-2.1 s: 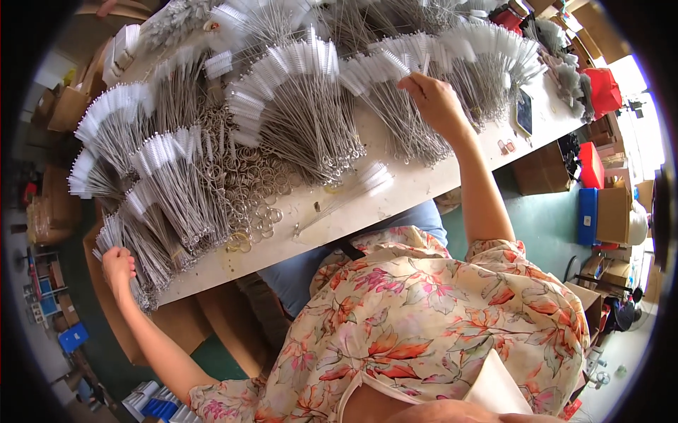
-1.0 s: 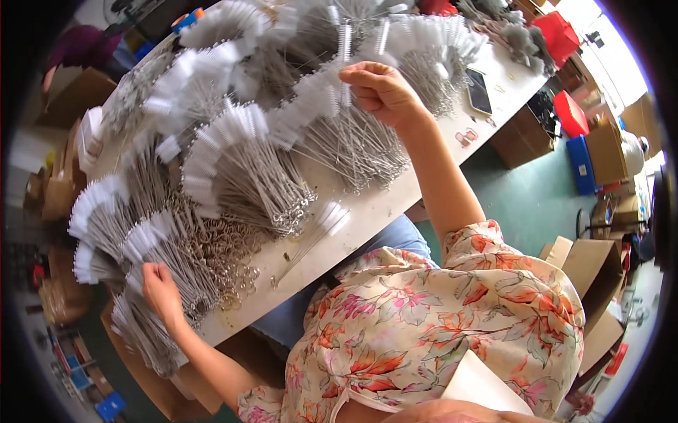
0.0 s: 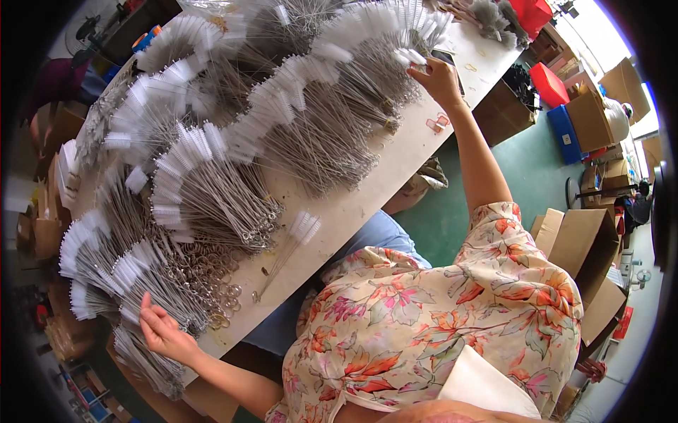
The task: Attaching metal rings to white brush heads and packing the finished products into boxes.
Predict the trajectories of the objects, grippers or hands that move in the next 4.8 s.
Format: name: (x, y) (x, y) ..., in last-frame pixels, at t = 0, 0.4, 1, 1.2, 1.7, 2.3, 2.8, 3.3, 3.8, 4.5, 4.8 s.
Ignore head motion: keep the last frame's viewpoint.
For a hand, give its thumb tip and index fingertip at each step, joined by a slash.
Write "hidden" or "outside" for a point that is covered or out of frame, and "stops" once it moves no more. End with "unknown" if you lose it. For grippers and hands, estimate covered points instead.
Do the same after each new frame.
white wire brushes on a metal ring: (288, 249) (288, 249) (288, 249) (288, 249) (288, 249) (288, 249) (288, 249) (288, 249) (288, 249) (265, 290) (249, 312)
bunch of white wire brushes: (415, 63) (425, 32) (414, 19) (420, 22) (411, 21) (235, 144) (236, 318) (254, 300) (365, 187) (276, 305) (261, 322)
left hand: (143, 309)/(143, 294) (163, 313)/(165, 300) (180, 309)/(183, 298) (182, 307)/(185, 296) (187, 309)/(187, 298) (205, 252)/(208, 235) (216, 282)/(199, 275) (280, 328)/(208, 268) (254, 305)/(245, 304) (226, 327)/(224, 317) (227, 335)/(214, 321)
right hand: (410, 72)/(422, 69) (408, 42)/(413, 40) (403, 32)/(409, 31) (404, 34)/(408, 33) (401, 27)/(402, 27) (234, 139)/(223, 156) (213, 221)/(206, 235) (246, 301)/(249, 301) (342, 223)/(340, 222) (262, 311)/(260, 309) (257, 322)/(256, 320)

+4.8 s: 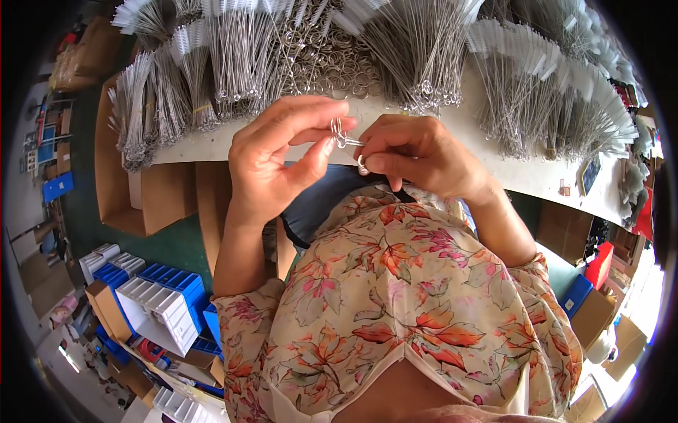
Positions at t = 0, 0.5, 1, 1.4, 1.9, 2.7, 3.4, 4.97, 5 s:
white wire brushes on a metal ring: (366, 145) (352, 128) (364, 134) (353, 121) (325, 148) (208, 197) (173, 213) hidden hidden
bunch of white wire brushes: (373, 166) (362, 117) (370, 99) (386, 125) (366, 121) (202, 210) (161, 235) hidden hidden
left hand: (331, 140)/(343, 113) (331, 118)/(328, 69) (301, 118)/(318, 57) (318, 103)/(332, 47) (300, 85)/(314, 87) (144, 197)/(155, 176) (103, 214)/(108, 196) (184, 183)/(191, 172) (163, 169)/(171, 158)
right hand: (372, 162)/(367, 159) (363, 106)/(353, 112) (377, 103)/(358, 96) (378, 104)/(369, 112) (363, 110)/(353, 114) (201, 198)/(197, 176) (130, 207)/(131, 200) (338, 168)/(330, 169) (339, 156)/(329, 156)

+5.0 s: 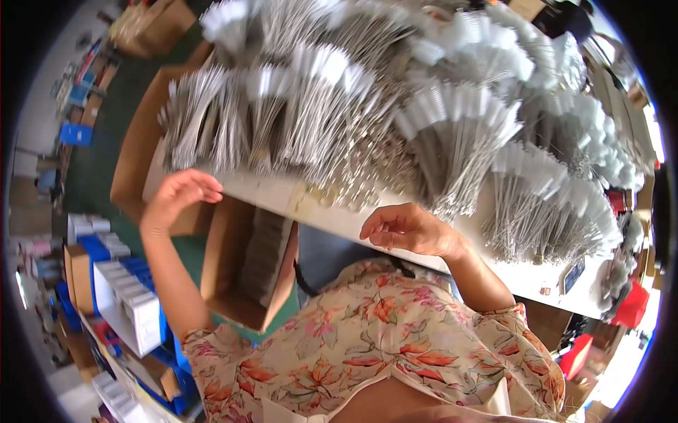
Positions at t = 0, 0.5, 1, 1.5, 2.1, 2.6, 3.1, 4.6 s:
bunch of white wire brushes: hidden hidden hidden (539, 78) (557, 111) (542, 109) (577, 94) (467, 142)
left hand: (210, 190)/(219, 181) (293, 15)/(283, 12) (283, 11)/(276, 12) outside (341, 25)/(337, 28) outside (259, 81)/(268, 68) (440, 166)/(444, 181)
right hand: (378, 241)/(369, 238) (533, 126)/(526, 123) (518, 91)/(519, 92) (534, 82)/(534, 81) (555, 121)/(557, 120) (540, 117)/(545, 118) (589, 81)/(583, 81) (443, 133)/(442, 133)

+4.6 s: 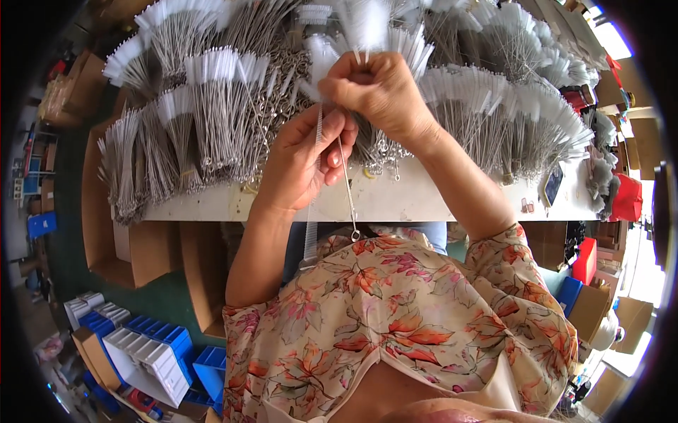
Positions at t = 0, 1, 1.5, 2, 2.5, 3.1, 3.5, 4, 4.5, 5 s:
bunch of white wire brushes: (358, 79) (272, 161) (378, 187) (366, 221) (437, 183) (372, 176) (372, 192) (383, 187) (365, 169) (354, 172)
metal ring: hidden hidden hidden hidden hidden (337, 150) (340, 161) (343, 177) (350, 160) (332, 160)
left hand: (337, 114)/(350, 127) (312, 144)/(310, 134) (362, 188)/(363, 175) (364, 222)/(361, 206) (319, 144)/(322, 135) (328, 146)/(333, 141) (344, 171)/(356, 162) (343, 185)/(343, 155) (342, 170)/(338, 145) (330, 170)/(322, 144)
right hand: (328, 82)/(330, 83) (370, 122)/(354, 113) (396, 127)/(375, 131) (375, 217)/(377, 217) (393, 194)/(397, 190) (347, 176)/(346, 167) (362, 196)/(358, 190) (363, 197)/(357, 190) (363, 161)/(350, 169) (354, 170)/(347, 173)

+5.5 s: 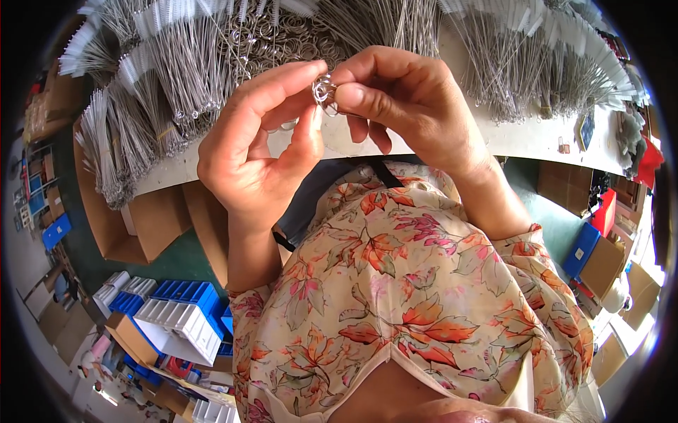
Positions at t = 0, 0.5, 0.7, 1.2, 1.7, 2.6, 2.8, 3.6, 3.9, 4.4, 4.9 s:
bunch of white wire brushes: (347, 104) (348, 110) (350, 112) (354, 116) (354, 105) (353, 126) (350, 122) (410, 123) (402, 120) (395, 124) (395, 124)
metal ring: (321, 90) (320, 100) (326, 99) (331, 109) (332, 97) (328, 113) (319, 112) (331, 122) (316, 142) stops
left hand: (316, 107)/(302, 69) (316, 110)/(310, 75) (315, 110)/(311, 75) (316, 112)/(313, 81) (324, 113)/(316, 75) (319, 123)/(313, 92) (316, 122)/(312, 90) (316, 111)/(322, 93) (266, 54)/(250, 55) (140, 43)/(148, 37) (127, 110)/(121, 121)
right hand: (341, 94)/(331, 95) (345, 103)/(340, 103) (343, 99)/(334, 97) (352, 111)/(346, 109) (351, 100)/(350, 84) (351, 125)/(343, 119) (348, 119)/(342, 109) (364, 129)/(345, 121) (346, 143)/(331, 136) outside outside

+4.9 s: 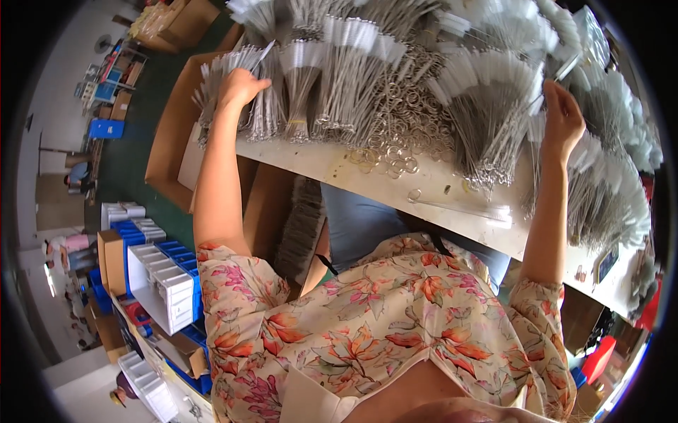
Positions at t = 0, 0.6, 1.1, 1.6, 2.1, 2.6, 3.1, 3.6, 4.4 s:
bunch of white wire brushes: (468, 209) (468, 209) (468, 209) (468, 209) (468, 209) (468, 209) (468, 209) (468, 209) (446, 190)
metal ring: (414, 195) (414, 195) (414, 195) (414, 195) hidden hidden hidden (414, 191) (447, 183)
bunch of white wire brushes: (558, 77) (581, 175) (631, 223) (650, 231) (506, 109) (491, 173) (469, 208) (502, 239) (458, 199)
left hand: (265, 81)/(253, 85) (246, 72)/(238, 80) (231, 75)/(232, 77) (212, 89)/(221, 89) (483, 135)/(490, 122) (463, 180)/(480, 155) (459, 208)/(456, 187) (411, 191)/(404, 190) (432, 181)/(452, 167)
right hand: (553, 86)/(555, 84) (577, 181)/(577, 186) (630, 218)/(627, 209) (647, 225)/(646, 226) (507, 128)/(487, 107) (500, 138)/(483, 137) (460, 199)/(452, 207) (472, 230)/(471, 227) (459, 194)/(445, 199)

